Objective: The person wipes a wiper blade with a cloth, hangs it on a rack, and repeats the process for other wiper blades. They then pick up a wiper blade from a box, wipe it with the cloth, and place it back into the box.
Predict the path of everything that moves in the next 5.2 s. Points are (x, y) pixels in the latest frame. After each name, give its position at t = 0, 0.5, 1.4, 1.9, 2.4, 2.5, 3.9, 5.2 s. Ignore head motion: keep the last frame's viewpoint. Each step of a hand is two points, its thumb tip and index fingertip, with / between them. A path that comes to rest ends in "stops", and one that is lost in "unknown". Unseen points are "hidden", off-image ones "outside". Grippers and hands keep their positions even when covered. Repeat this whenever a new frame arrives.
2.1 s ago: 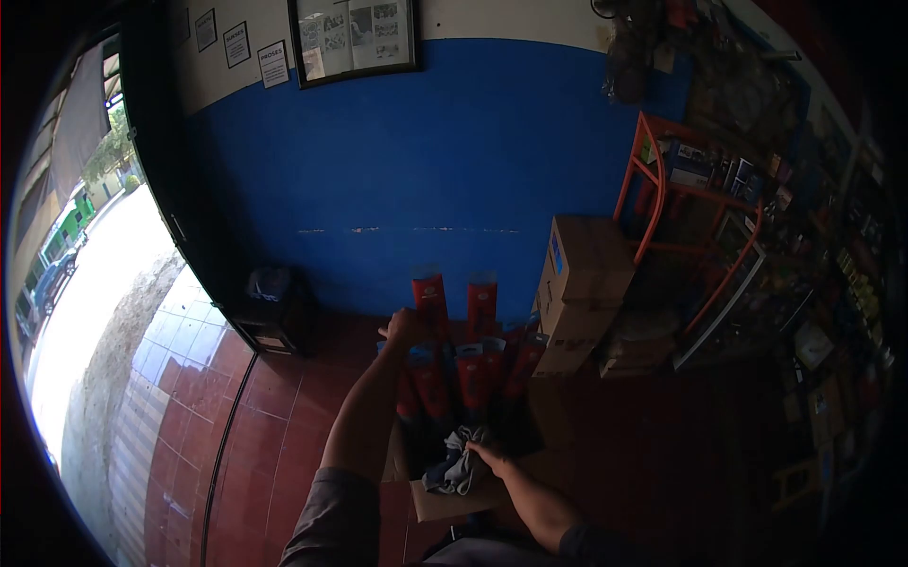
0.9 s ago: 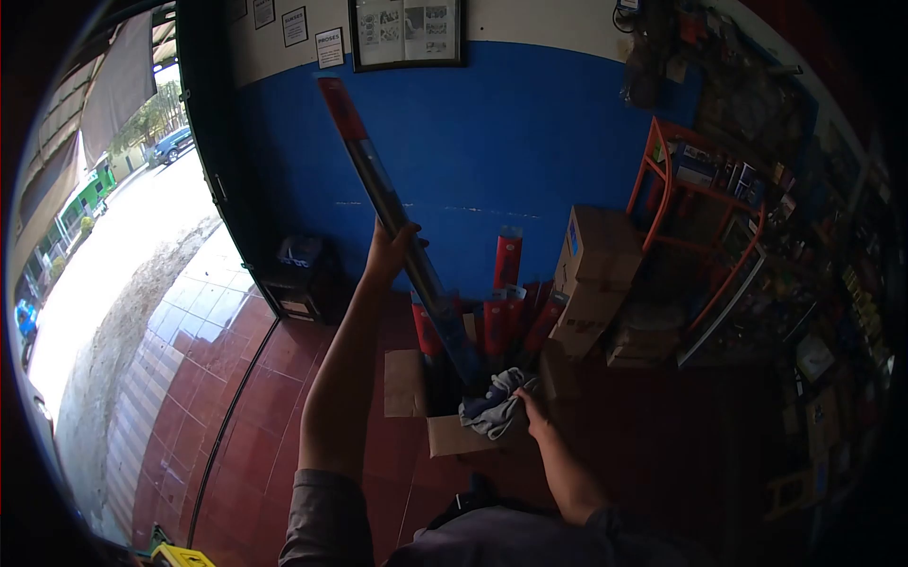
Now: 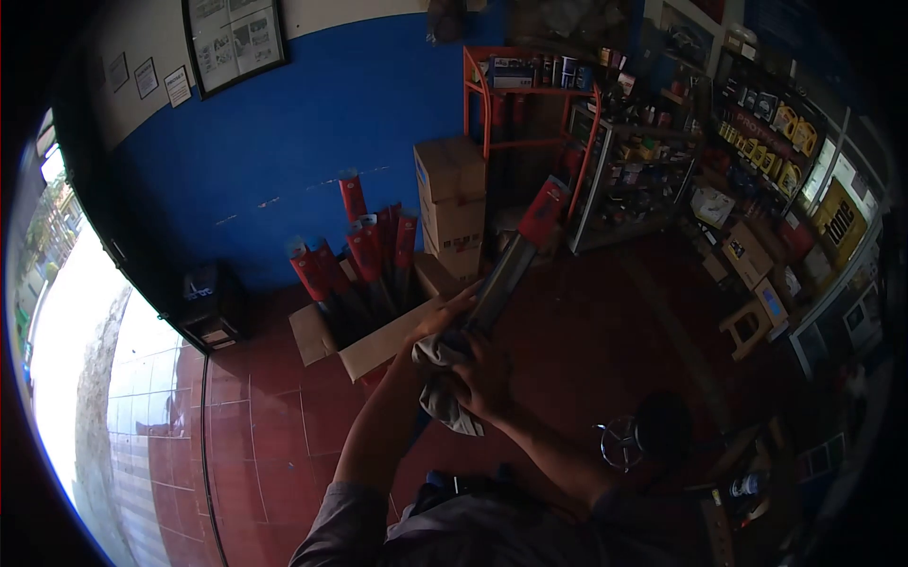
grey cloth: (445, 383) (564, 316) (474, 333) (473, 314) (561, 200) (528, 220) (504, 197) (444, 356)
wiper blade in red and blue pack: (492, 295) (554, 299) (490, 226) (484, 251) (493, 294) (495, 292) (486, 237) (437, 278)
left hand: (477, 298)/(485, 282) (552, 302)/(546, 287) (488, 212)/(485, 189) (472, 248)/(470, 230) (486, 301)/(485, 278) (487, 300)/(487, 283) (492, 248)/(484, 214) (406, 239)/(426, 226)
right hand: (446, 381)/(444, 361) (575, 300)/(566, 281) (488, 326)/(489, 297) (487, 303)/(477, 287) (567, 182)/(574, 165) (567, 178)/(572, 164) (536, 164)/(525, 159) (458, 348)/(434, 321)

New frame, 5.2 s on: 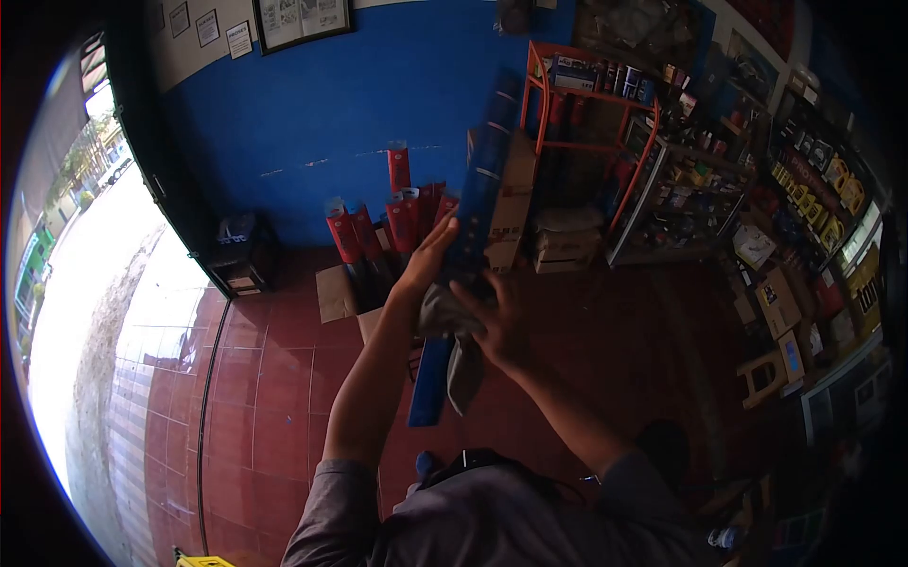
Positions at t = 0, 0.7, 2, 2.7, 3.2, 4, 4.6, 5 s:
grey cloth: (454, 333) (611, 238) (612, 178) (608, 161) (595, 182) (627, 142) (629, 128) (617, 137)
wiper blade in red and blue pack: (463, 255) (554, 272) (591, 167) (589, 149) (583, 169) (627, 130) (635, 119) (617, 120)
left hand: (438, 211)/(461, 203) (554, 293)/(554, 271) (598, 162)/(590, 160) (600, 150)/(592, 148) (590, 173)/(583, 174) (624, 132)/(619, 125) (629, 115)/(625, 109) (616, 124)/(612, 119)
right hand: (470, 328)/(450, 295) (624, 217)/(639, 212) (607, 159)/(607, 157) (604, 150)/(601, 145) (594, 173)/(594, 168) (628, 133)/(632, 124) (634, 116)/(641, 110) (620, 127)/(625, 119)

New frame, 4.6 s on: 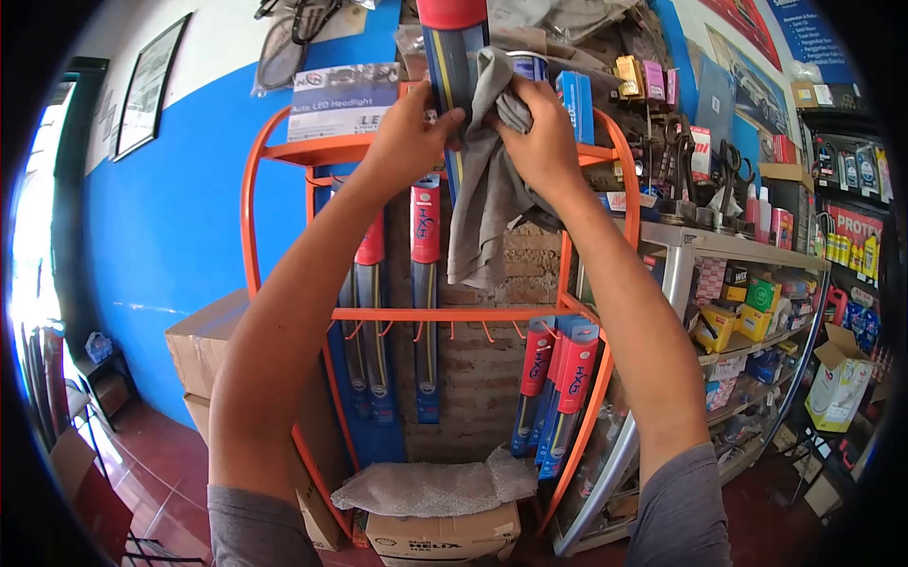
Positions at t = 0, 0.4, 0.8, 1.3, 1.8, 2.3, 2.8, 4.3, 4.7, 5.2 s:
grey cloth: (488, 177) (498, 253) (493, 296) (497, 302) (492, 300) (490, 295) (485, 271) hidden hidden hidden
wiper blade in red and blue pack: (460, 92) (478, 192) (473, 263) (477, 289) (473, 291) (471, 291) (468, 311) (468, 311) (468, 311) hidden
left hand: (461, 113)/(449, 104) (481, 208)/(472, 199) (482, 245)/(473, 239) (481, 275)/(474, 268) (478, 269)/(468, 267) (477, 272)/(463, 263) (452, 295)/(432, 250) unknown
right hand: (491, 115)/(503, 74) (502, 215)/(509, 182) (498, 281)/(501, 253) (496, 275)/(502, 260) (492, 261)/(498, 256) (495, 256)/(501, 253) (487, 204)/(499, 204) unknown

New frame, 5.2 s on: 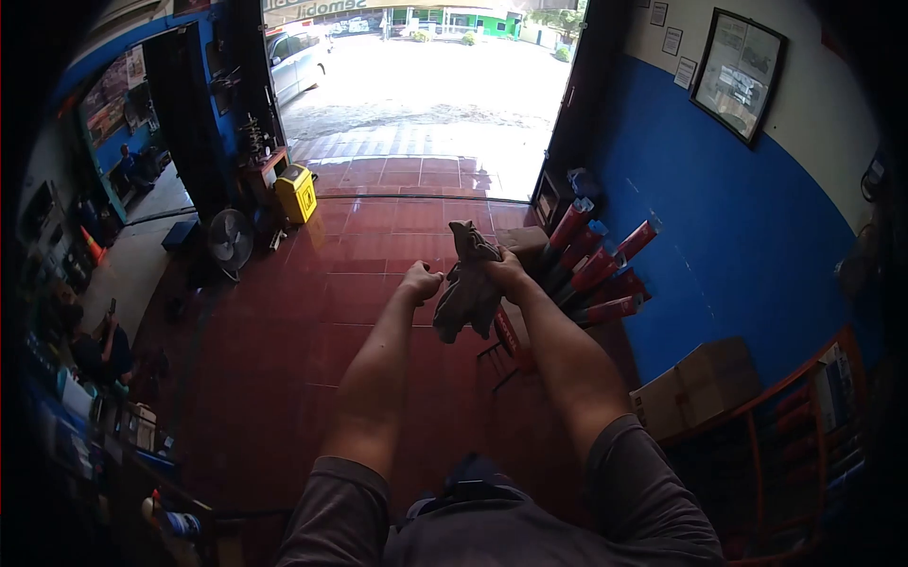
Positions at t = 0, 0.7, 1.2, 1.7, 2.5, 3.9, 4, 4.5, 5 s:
grey cloth: (467, 283) (547, 243) (563, 279) (560, 315) (565, 291) (540, 287) (572, 316) (506, 217) (446, 234)
wiper blade in red and blue pack: (613, 261) (613, 261) (613, 261) (624, 238) (661, 110) (485, 235) (477, 229) (512, 196) (504, 172)
left hand: (442, 275)/(426, 267) (532, 225)/(529, 222) (597, 233)/(599, 233) (637, 247)/(638, 248) (663, 125)/(673, 127) (473, 235)/(508, 253) (462, 230)/(500, 247) (525, 198)/(557, 209) (520, 180)/(545, 189)
right hand: (474, 261)/(483, 247) (560, 230)/(570, 231) (580, 267)/(589, 281) (579, 310)/(574, 320) (583, 282)/(586, 291) (592, 281)/(619, 265) (638, 302)/(668, 290) (522, 213)/(549, 210) (473, 231)/(491, 209)

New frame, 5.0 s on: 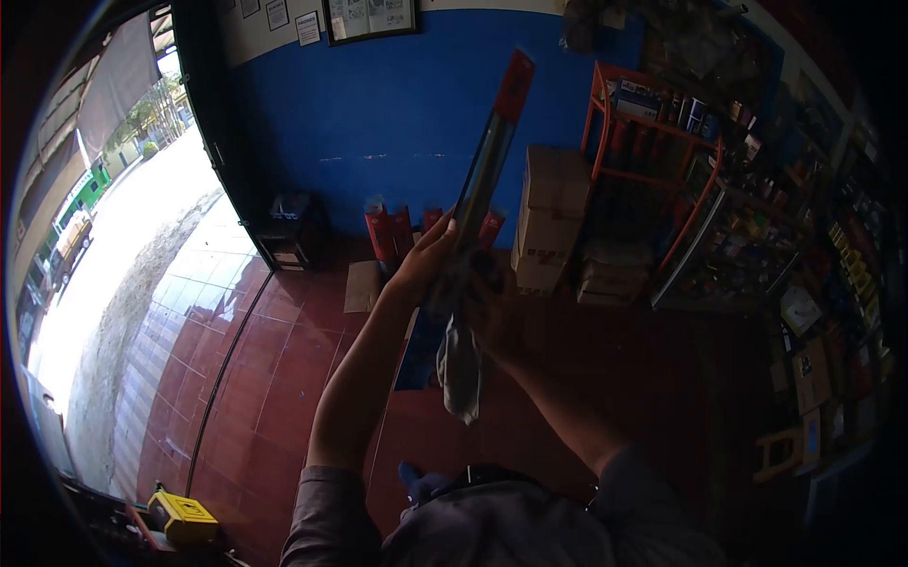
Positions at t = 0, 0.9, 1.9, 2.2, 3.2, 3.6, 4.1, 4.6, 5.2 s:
grey cloth: (460, 340) (549, 198) (437, 360) (446, 401) (654, 297) (675, 262) (685, 220) (689, 199) (669, 227)
wiper blade in red and blue pack: (467, 227) (511, 252) (478, 206) (479, 199) (627, 230) (657, 206) (670, 178) (672, 163) (658, 194)
left hand: (450, 222)/(459, 207) (491, 282)/(486, 263) (503, 218)/(464, 196) (501, 217)/(466, 206) (618, 238)/(614, 239) (652, 212)/(651, 212) (668, 184)/(666, 185) (671, 172)/(666, 172) (658, 201)/(654, 202)
right hand: (466, 307)/(466, 272) (639, 157)/(610, 140) (443, 298)/(427, 309) (427, 307)/(426, 311) (644, 258)/(647, 238) (664, 225)/(668, 222) (675, 188)/(676, 191) (679, 177)/(679, 176) (661, 205)/(661, 202)

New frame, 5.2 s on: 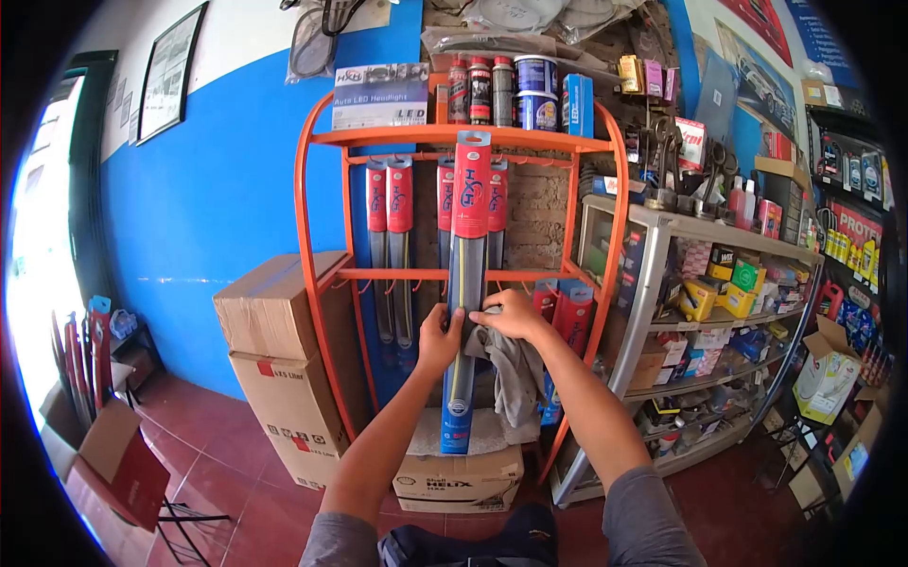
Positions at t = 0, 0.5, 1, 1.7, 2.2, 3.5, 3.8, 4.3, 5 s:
grey cloth: (511, 371) (545, 242) (546, 243) (526, 284) (524, 289) (520, 293) (524, 272) (408, 330) (329, 406)
wiper blade in red and blue pack: (465, 291) (479, 141) (499, 122) (493, 228) (489, 250) (488, 256) (491, 268) stops
left hand: (462, 309)/(456, 315) (485, 139)/(455, 122) (504, 129)/(487, 118) (502, 206)/(491, 200) (494, 234)/(489, 225) (494, 233)/(475, 221) (503, 229)/(476, 207) (427, 332)/(415, 317) (306, 389)/(317, 399)
right hand: (472, 317)/(482, 311) (492, 146)/(508, 141) (510, 147)/(522, 134) (506, 225)/(514, 219) (501, 230)/(506, 224) (504, 225)/(512, 226) (513, 193)/(516, 199) (400, 278)/(408, 263) (323, 414)/(315, 377)

